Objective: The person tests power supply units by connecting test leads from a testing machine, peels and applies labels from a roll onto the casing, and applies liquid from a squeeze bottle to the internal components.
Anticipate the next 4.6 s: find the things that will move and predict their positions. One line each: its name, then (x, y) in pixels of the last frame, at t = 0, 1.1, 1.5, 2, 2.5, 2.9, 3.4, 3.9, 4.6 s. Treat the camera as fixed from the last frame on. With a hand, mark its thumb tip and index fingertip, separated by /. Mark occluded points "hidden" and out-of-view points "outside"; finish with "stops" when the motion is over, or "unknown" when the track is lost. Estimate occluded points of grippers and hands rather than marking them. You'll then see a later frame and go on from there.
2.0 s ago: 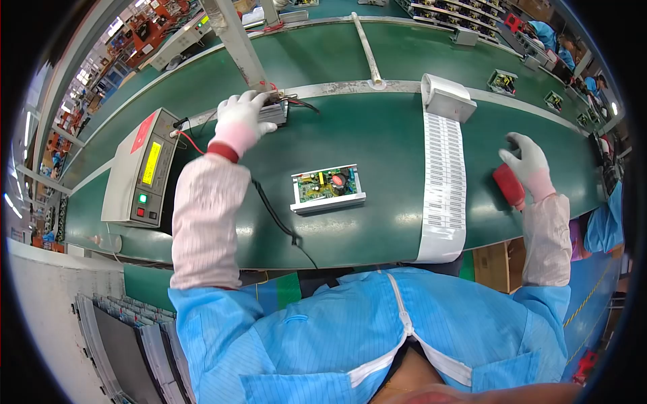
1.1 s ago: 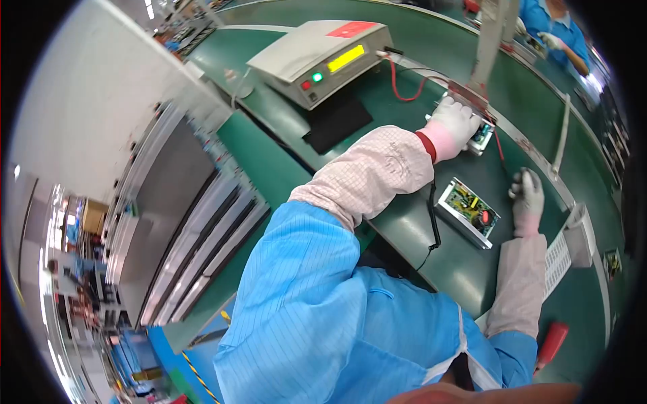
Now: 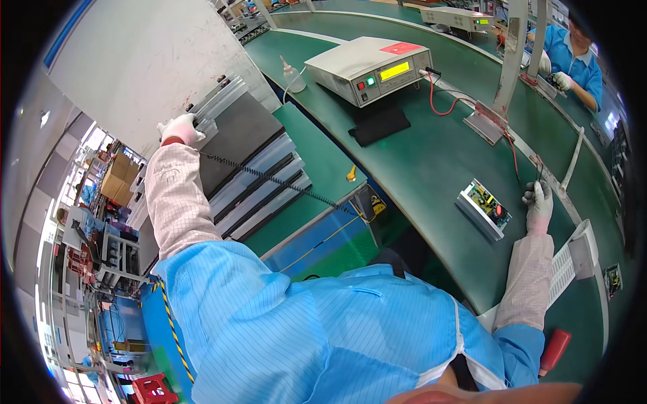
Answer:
power supply unit in open metal casing: (484, 209) (497, 204) (494, 159) (494, 159) (494, 154) (495, 149) (487, 125) stops
red test lead with black tips: (517, 169) (517, 161) (521, 165) (520, 167) (520, 168) (518, 164) (516, 151) stops
left hand: (197, 141)/(194, 122) (494, 216)/(512, 194) (493, 173)/(502, 151) (492, 173)/(501, 152) unknown
right hand: (538, 183)/(537, 180) (533, 185)/(530, 183) (522, 182)/(523, 182) (515, 183)/(518, 182) (518, 182)/(520, 181) (525, 178)/(527, 173) (548, 238)/(549, 231) (549, 269)/(549, 262) (519, 339)/(525, 335)

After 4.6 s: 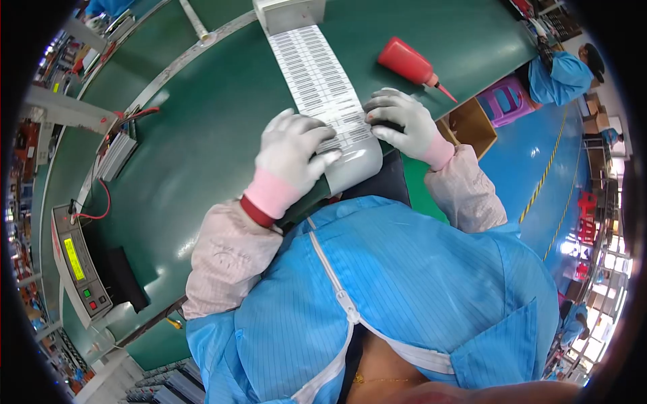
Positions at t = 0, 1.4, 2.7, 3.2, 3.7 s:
left hand: (332, 154)/(326, 134) (333, 158)/(326, 139) (288, 125)/(290, 116) stops
right hand: (375, 130)/(371, 119) (350, 148)/(349, 138) (372, 115)/(371, 108) stops

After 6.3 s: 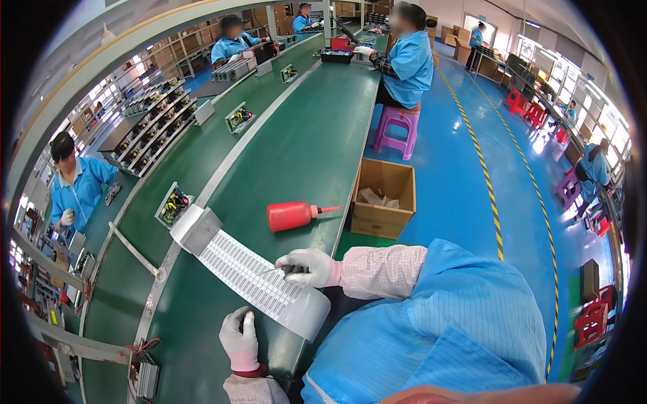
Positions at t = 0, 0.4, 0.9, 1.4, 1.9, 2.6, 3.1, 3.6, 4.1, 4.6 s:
small white barcode label: (270, 270) (269, 269) (269, 270) (268, 269) (307, 108) (323, 28) (329, 29) (247, 149) (267, 139) (271, 122)
right hand: (292, 279)/(278, 266) (292, 278)/(279, 265) (291, 278)/(278, 265) (291, 279)/(278, 265) (322, 132)/(322, 110) (320, 50)/(332, 34) (327, 50)/(335, 37) (265, 165)/(257, 145) (288, 158)/(281, 137) (286, 139)/(285, 119)

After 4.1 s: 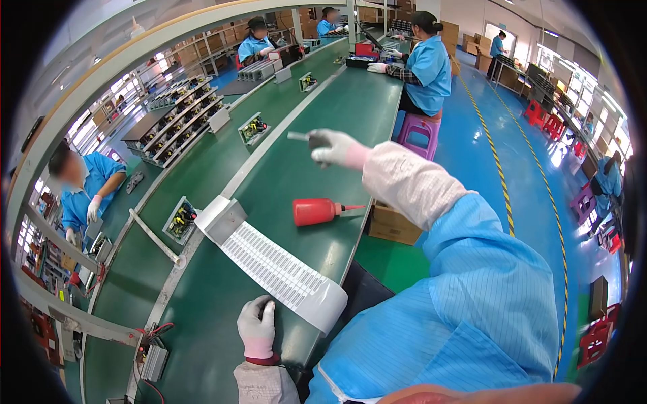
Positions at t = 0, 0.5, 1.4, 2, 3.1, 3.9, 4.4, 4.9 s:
power supply unit in open metal casing: (181, 219) (181, 219) (181, 219) (165, 236) (205, 323) (255, 333) (255, 331) (241, 345)
small white barcode label: (297, 136) (301, 121) (166, 187) (148, 223) (167, 328) (214, 281) (249, 247) (235, 325)
right hand: (317, 155)/(310, 135) (315, 137)/(315, 118) (194, 207)/(185, 183) (177, 235)/(157, 221) (212, 318)/(181, 312) (351, 68)/(356, 59) (267, 233)/(262, 226) (237, 316)/(241, 312)

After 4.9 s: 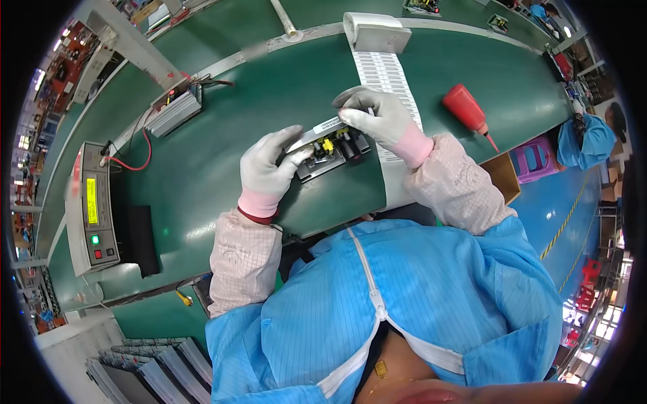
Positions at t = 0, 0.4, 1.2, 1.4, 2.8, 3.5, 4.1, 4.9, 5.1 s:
power supply unit in open metal casing: (330, 149) (324, 151) (326, 152) (326, 152) (323, 138) (310, 135) (311, 131) (315, 110) (315, 109)
red squeeze bottle: (465, 108) (465, 108) (465, 108) (465, 108) (452, 104) (450, 101) (460, 93) (431, 63) (424, 59)
left hand: (308, 154)/(297, 131) (311, 154)/(302, 132) (312, 154)/(309, 138) (312, 154)/(308, 138) (338, 127)/(331, 91) (326, 173)/(303, 122) (327, 163)/(306, 122) (334, 133)/(326, 112) (325, 135)/(326, 133)
right hand: (343, 118)/(345, 119) (336, 123)/(339, 125) (331, 121)/(343, 117) (331, 123)/(343, 119) (462, 117)/(470, 92) (457, 113)/(468, 94) (471, 113)/(480, 96) (476, 73)/(441, 44) (452, 63)/(414, 42)

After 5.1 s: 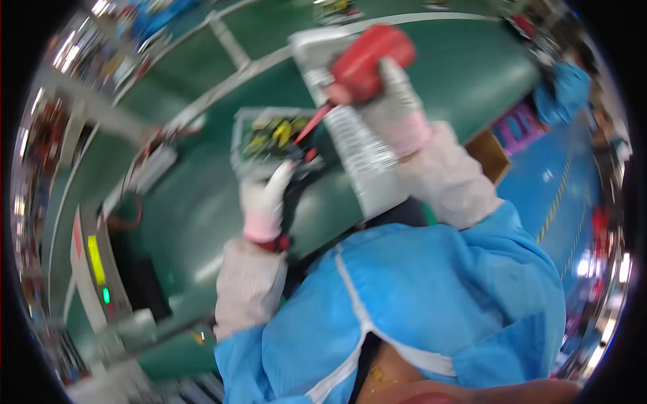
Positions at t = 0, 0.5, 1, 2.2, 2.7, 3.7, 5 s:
power supply unit in open metal casing: (275, 142) (273, 143) (275, 143) (257, 141) (260, 141) (261, 141) (268, 145)
red squeeze bottle: (368, 65) (306, 106) (304, 113) (344, 103) (334, 111) (361, 100) (371, 88)
left hand: (288, 166)/(290, 163) (293, 169)/(281, 155) (295, 171)/(278, 155) (254, 161)/(264, 150) (256, 162)/(264, 150) (257, 163)/(266, 151) (261, 170)/(272, 158)
right hand: (388, 64)/(349, 53) (325, 121)/(312, 71) (322, 130)/(310, 74) (355, 117)/(340, 69) (342, 136)/(335, 78) (380, 129)/(355, 61) (364, 111)/(382, 53)

